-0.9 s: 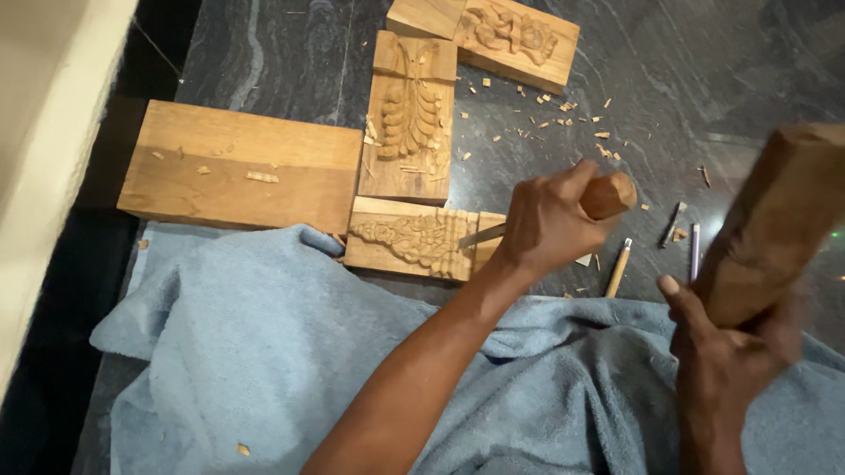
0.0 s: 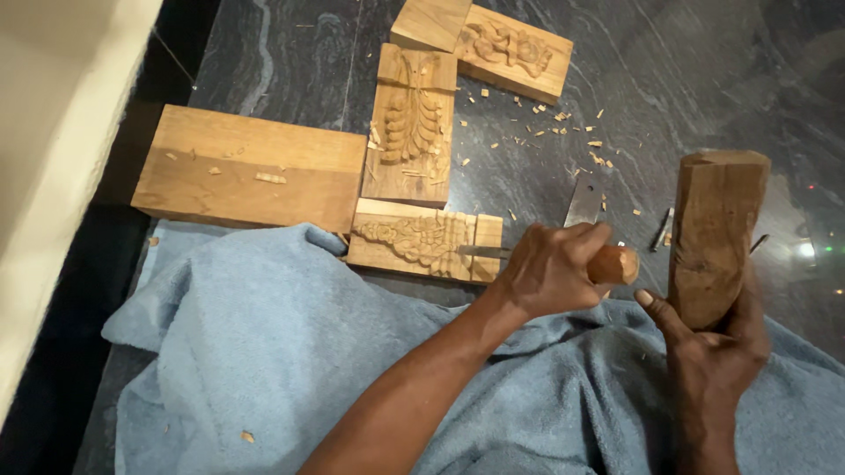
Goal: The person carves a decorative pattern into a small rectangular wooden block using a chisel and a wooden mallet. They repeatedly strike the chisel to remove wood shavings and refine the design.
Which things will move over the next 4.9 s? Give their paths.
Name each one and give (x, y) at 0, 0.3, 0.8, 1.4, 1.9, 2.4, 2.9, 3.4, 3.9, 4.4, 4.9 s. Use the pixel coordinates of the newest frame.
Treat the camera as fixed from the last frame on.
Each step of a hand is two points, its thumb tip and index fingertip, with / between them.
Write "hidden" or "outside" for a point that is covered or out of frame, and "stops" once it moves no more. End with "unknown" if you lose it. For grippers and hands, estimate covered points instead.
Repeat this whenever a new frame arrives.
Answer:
large chisel with orange wooden handle: (554, 259) (552, 258) (549, 256) (457, 151) (559, 152) (499, 171) (527, 165) stops
wooden club mallet: (713, 251) (724, 251) (676, 262) (613, 250) (543, 266) (540, 293) (540, 293) (540, 293) (540, 293) (540, 293) (542, 286)
small dark carving chisel: hidden hidden (732, 274) (732, 274) (732, 274) (717, 279) (706, 283) (676, 255) (511, 236) (445, 231) (444, 239)
left hand: (601, 272)/(595, 249) (606, 264)/(593, 247) (614, 262)/(591, 243) (501, 134)/(497, 122) (555, 170)/(583, 113) (536, 193)/(540, 182) (524, 201)/(549, 164) (566, 273)/(586, 230) (481, 230)/(482, 229) (449, 230)/(447, 229) (445, 233)/(447, 241)
right hand: (644, 291)/(709, 263) (652, 304)/(736, 262) (622, 308)/(702, 264) (582, 296)/(598, 271) (518, 298)/(542, 281) (689, 268)/(707, 258) (703, 298)/(721, 314) (658, 267)/(677, 260) (493, 231)/(518, 222) (531, 288)/(551, 282) (522, 286)/(556, 267)

